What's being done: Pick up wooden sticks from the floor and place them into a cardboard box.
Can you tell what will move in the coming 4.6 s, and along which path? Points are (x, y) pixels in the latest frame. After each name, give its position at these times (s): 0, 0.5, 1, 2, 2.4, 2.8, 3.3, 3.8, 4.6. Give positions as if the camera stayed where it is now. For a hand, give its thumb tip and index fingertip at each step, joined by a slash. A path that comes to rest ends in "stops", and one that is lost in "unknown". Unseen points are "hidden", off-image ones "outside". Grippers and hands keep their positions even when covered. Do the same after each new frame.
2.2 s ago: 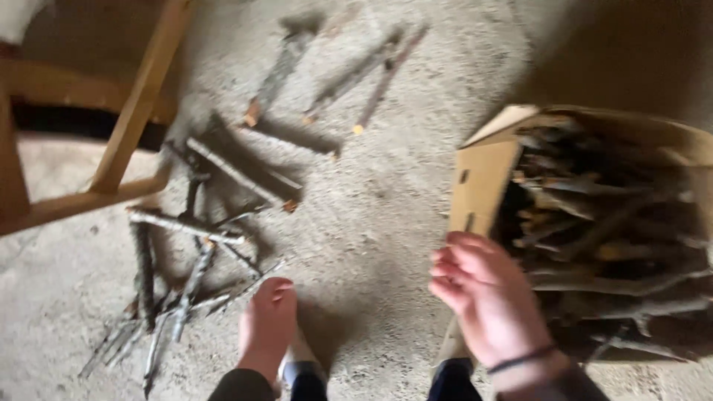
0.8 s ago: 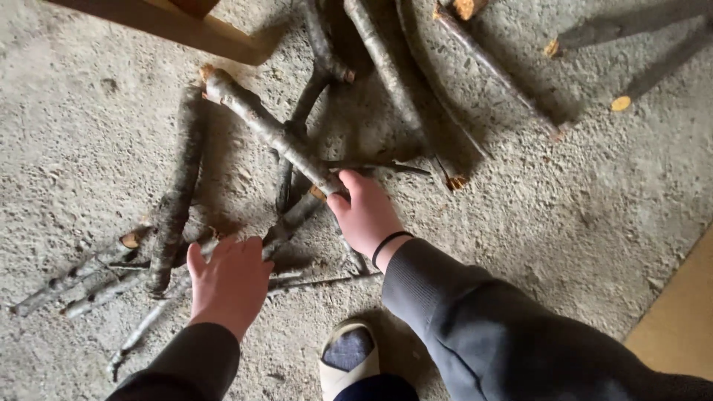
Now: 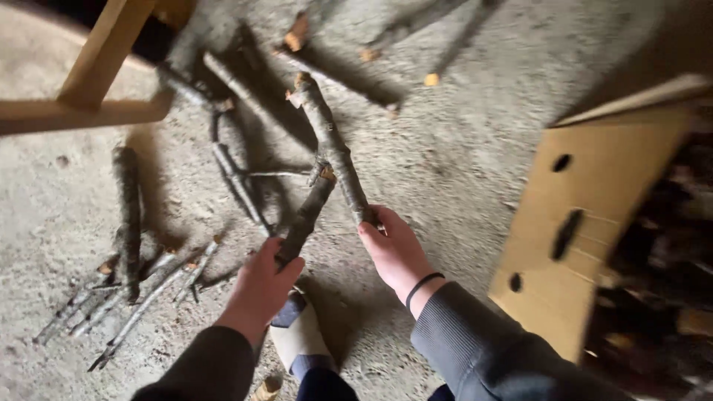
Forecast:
thick pale knobby stick: (334, 150) (549, 164) outside outside outside outside outside outside hidden
short dark stick with orange tip: (306, 217) (493, 262) outside outside outside outside outside outside hidden
left hand: (300, 262)/(283, 244) (431, 311)/(419, 288) (618, 332)/(586, 296) outside outside outside/(688, 398) outside/(607, 380) outside/(478, 379) (174, 325)/(168, 306)
right hand: (363, 226)/(357, 219) (524, 249)/(508, 241) outside outside outside (699, 372)/(674, 361) outside/(667, 397) (594, 374)/(568, 370) (291, 296)/(293, 292)

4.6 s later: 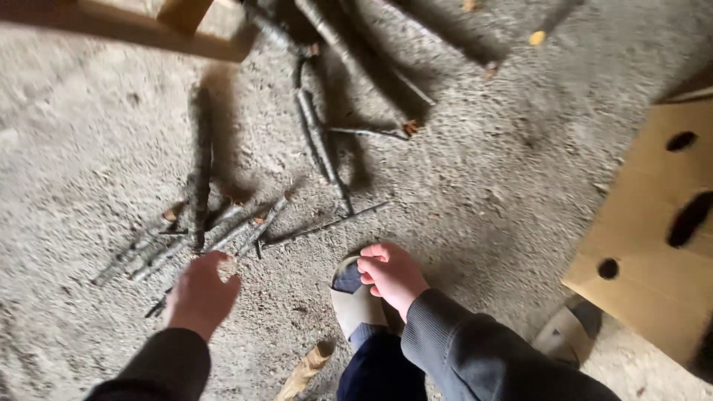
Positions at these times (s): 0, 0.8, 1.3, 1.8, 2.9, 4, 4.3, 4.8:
thick dark stick with broken stub: (199, 167) (199, 167) (214, 154) (250, 148) (350, 123) stops
gray stick with orange knot: (139, 243) (123, 248) (151, 251) (151, 251) (192, 263) (340, 221) (398, 217) (515, 263)
straight medium gray stick: (178, 245) (178, 245) (239, 227) (303, 212) (427, 189) stops
long thin bent stick: (223, 239) (223, 239) (258, 231) (314, 223) (463, 201) stops
short slim stick: (265, 223) (265, 223) (273, 220) (330, 228) (378, 205) (397, 199) (442, 207) (567, 188)
thin twig: (329, 224) (329, 224) (313, 225) (365, 200) (468, 143) stops
left hand: (234, 278)/(226, 259) (213, 248)/(168, 204) (249, 247)/(232, 238) (331, 230)/(301, 230) (223, 275)/(227, 265) (356, 252)/(336, 226) (409, 253)/(382, 239) (517, 218)/(479, 223)
right hand: (362, 259)/(360, 256) (338, 216)/(343, 222) (336, 207)/(338, 218) (353, 198)/(365, 207) (349, 222)/(382, 214) (354, 217)/(357, 218) (415, 209)/(416, 210) (545, 188)/(535, 192)

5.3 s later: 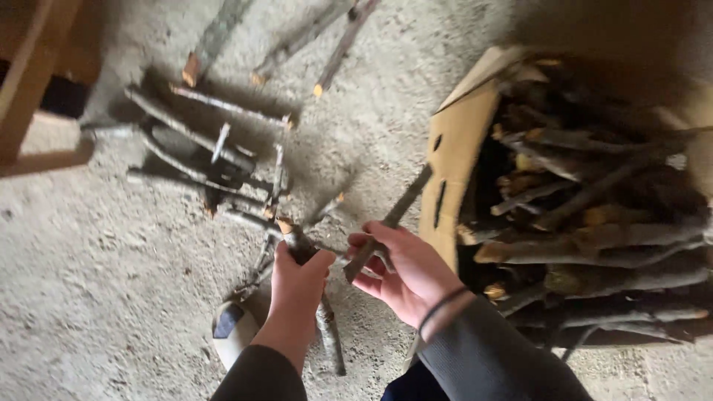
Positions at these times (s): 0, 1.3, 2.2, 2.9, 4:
gray stick with orange knot: (319, 299) (654, 182) (635, 104) stops
straight medium gray stick: (262, 225) (262, 225) (262, 225) (285, 230) (338, 216)
long thin bent stick: (312, 221) (312, 221) (312, 221) (312, 221) (310, 238)
short slim stick: (390, 221) (605, 149) (605, 149) hidden hidden
left hand: (328, 258)/(312, 254) (605, 104)/(590, 113) (309, 235)/(312, 226) (283, 279)/(279, 256) (281, 293)/(280, 291)
right hand: (367, 223)/(365, 232) (687, 253)/(659, 233) (462, 221)/(459, 209) (328, 254)/(335, 237) (345, 272)/(347, 270)

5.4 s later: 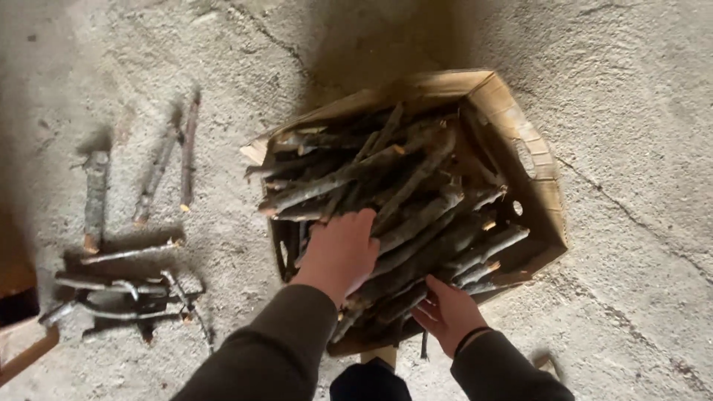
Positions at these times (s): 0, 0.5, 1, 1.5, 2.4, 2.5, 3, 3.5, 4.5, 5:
thick dark stick with broken stub: (134, 325) (134, 325) (134, 325) (134, 325) (134, 325) (134, 325) (141, 323) (130, 334) (162, 266) (227, 237)
straight medium gray stick: (410, 299) (415, 287) (487, 216) (470, 224) hidden hidden hidden hidden hidden hidden
long thin bent stick: (407, 189) (420, 175) hidden hidden hidden hidden hidden hidden hidden hidden
thin twig: (189, 309) (189, 309) (189, 309) (189, 309) (189, 309) (189, 309) (178, 306) (154, 310) (294, 185) (218, 135)
left hand: (376, 240)/(371, 214) (393, 269)/(395, 200) (439, 235)/(436, 216) (341, 259)/(346, 244) (132, 363)/(147, 356) (144, 356)/(158, 351) (162, 321)/(172, 328) (144, 336)/(163, 336) (183, 284)/(200, 285) (236, 270)/(247, 257)
right hand: (428, 275)/(422, 279) (429, 287)/(440, 264) (462, 236)/(464, 239) (373, 312)/(371, 306) (171, 345)/(183, 337) (186, 324)/(203, 317) (179, 278)/(202, 260) (186, 266)/(194, 266) (415, 172)/(427, 146) (391, 177)/(383, 183)

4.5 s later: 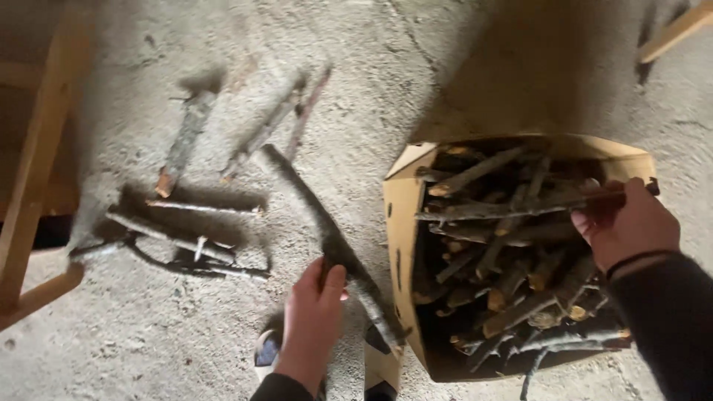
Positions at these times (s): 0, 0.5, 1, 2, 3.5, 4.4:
thick dark stick with broken stub: (332, 245) (442, 238) (579, 245) hidden hidden hidden
thin twig: (535, 207) (530, 140) stops
stick with long thin side branch: hidden hidden hidden hidden (219, 272) (291, 237)
curved forked branch: (143, 257) (143, 257) (143, 257) (143, 257) (137, 257) (205, 240)
left hand: (339, 269)/(345, 273) (431, 273)/(426, 261) (548, 270)/(535, 255) (497, 231)/(493, 216) (211, 277)/(208, 282) (264, 286)/(263, 286)
right hand: (581, 221)/(607, 202) (569, 221)/(566, 225) (584, 215)/(561, 219) (530, 242)/(519, 240) (258, 285)/(262, 275) (309, 285)/(309, 281)

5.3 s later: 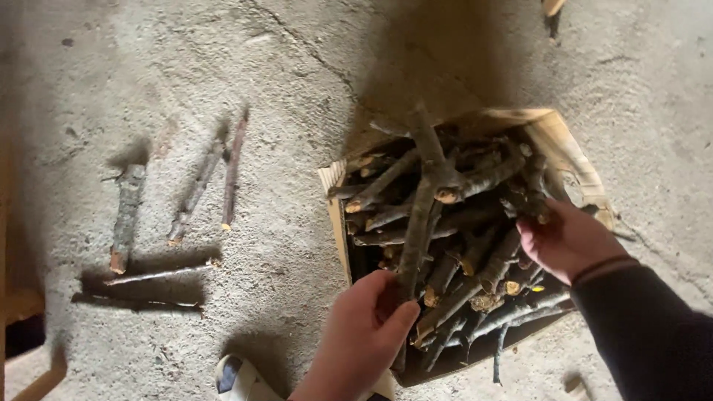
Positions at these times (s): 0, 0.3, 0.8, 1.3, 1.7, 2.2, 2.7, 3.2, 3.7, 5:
stick with long thin side branch: (533, 195) (532, 193) (533, 180) hidden hidden hidden hidden hidden hidden hidden
curved forked branch: (421, 217) (456, 217) (546, 237) (493, 236) (480, 224) stops
long thick stick paired with a thin twig: (137, 305) (137, 305) (137, 305) (137, 305) (137, 305) (137, 305) (137, 305) (142, 306) (155, 319) (220, 257)
slender reddish-gray stick: (162, 273) (162, 273) (162, 273) (162, 273) (162, 273) (162, 273) (162, 273) (141, 284) (144, 294) (264, 251)
left hand: (414, 308)/(409, 303) (437, 316)/(434, 305) (492, 315)/(485, 316) (317, 325)/(328, 318) (210, 379)/(222, 370) (170, 366)/(180, 363) (175, 304)/(165, 324) (182, 302)/(175, 315) (184, 326)/(183, 329) (198, 366)/(198, 342)
right hand: (540, 203)/(538, 179) (543, 202)/(535, 202) (518, 242)/(496, 247) (503, 252)/(513, 250) (388, 291)/(389, 270) (257, 284)/(261, 275) (224, 272)/(215, 254) (214, 282)/(212, 269) (212, 307)/(218, 291) (267, 322)/(281, 291)

